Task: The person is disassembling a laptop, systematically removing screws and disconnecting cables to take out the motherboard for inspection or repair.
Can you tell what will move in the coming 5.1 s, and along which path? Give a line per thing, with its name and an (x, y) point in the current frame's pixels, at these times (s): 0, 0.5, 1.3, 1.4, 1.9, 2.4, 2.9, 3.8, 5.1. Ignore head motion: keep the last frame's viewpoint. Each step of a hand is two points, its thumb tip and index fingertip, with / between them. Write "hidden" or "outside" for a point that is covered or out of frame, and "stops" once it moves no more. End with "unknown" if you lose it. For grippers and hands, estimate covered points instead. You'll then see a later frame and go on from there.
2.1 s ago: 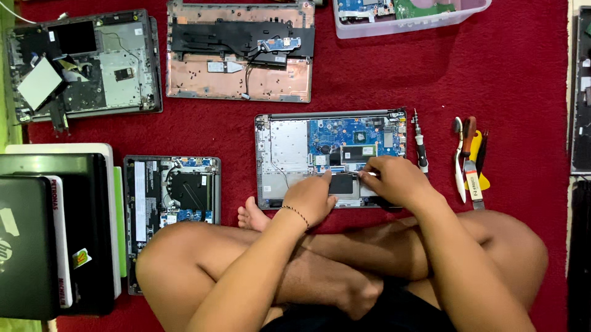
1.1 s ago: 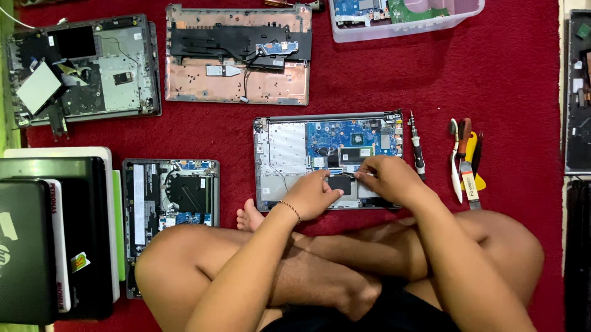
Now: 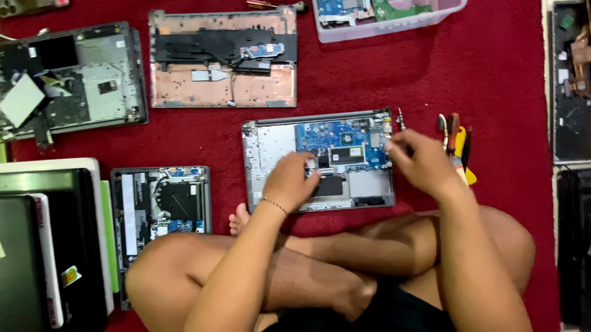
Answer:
metal tweezers: (395, 143) (415, 148) (399, 163) (398, 164) (395, 165) (395, 161) (398, 162) (426, 130) (420, 139)
left hand: (318, 177)/(315, 162) (317, 162)/(308, 143) (375, 190)/(380, 173) (380, 188)/(385, 171) (381, 186)/(383, 170) (378, 184)/(380, 171) (372, 176)/(376, 170) (293, 165)/(285, 154) (294, 169)/(293, 152)
right hand: (388, 154)/(387, 146) (414, 158)/(411, 147) (399, 172)/(396, 172) (400, 171)/(397, 172) (400, 172)/(400, 177) (398, 171)/(398, 172) (392, 174)/(398, 169) (421, 142)/(423, 139) (378, 149)/(386, 126)

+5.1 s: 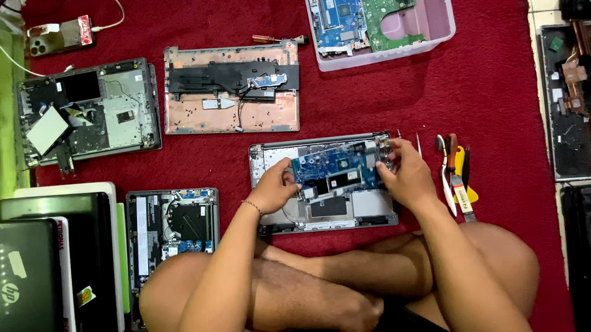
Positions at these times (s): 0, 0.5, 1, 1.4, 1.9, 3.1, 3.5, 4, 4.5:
blue laptop motherboard: (340, 168) (350, 181) (351, 216) (348, 221) (346, 222) (347, 223) stops
left hand: (298, 189)/(297, 172) (297, 193)/(303, 183) (298, 210)/(302, 195) (309, 221)/(306, 201) (306, 221)/(304, 201) stops
right hand: (378, 169)/(385, 146) (404, 185)/(405, 180) (401, 235)/(396, 212) (390, 249)/(383, 210) (328, 190)/(326, 186) (310, 194)/(313, 197) (312, 196)/(309, 196) (311, 197)/(308, 195) (398, 163)/(402, 156)

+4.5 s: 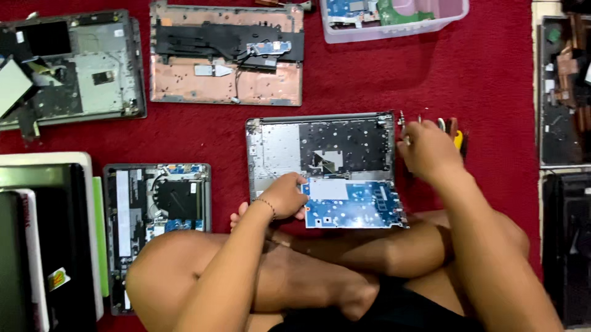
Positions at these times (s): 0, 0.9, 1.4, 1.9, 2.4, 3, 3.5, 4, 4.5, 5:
blue laptop motherboard: (352, 203) (346, 206) (346, 207) (346, 206) (346, 205) (346, 206) (348, 207) (352, 208) (350, 205) (342, 151)
metal tweezers: (419, 123) (328, 171) (325, 170) (325, 172) (325, 170) (325, 172) (325, 172) (346, 180) (381, 167) (431, 124)
left hand: (304, 198)/(304, 185) (302, 200)/(302, 187) (302, 201)/(302, 188) (302, 200)/(302, 190) (302, 200)/(301, 188) (302, 201)/(302, 189) (305, 204)/(304, 194) (304, 207)/(301, 194) (306, 202)/(303, 187) (303, 153)/(289, 130)
right hand: (401, 146)/(404, 140) (334, 183)/(331, 178) (333, 183)/(328, 178) (333, 184)/(324, 179) (336, 184)/(327, 182) (335, 185)/(326, 181) (335, 178)/(326, 173) (352, 185)/(350, 178) (382, 188)/(397, 189) (397, 149)/(422, 144)

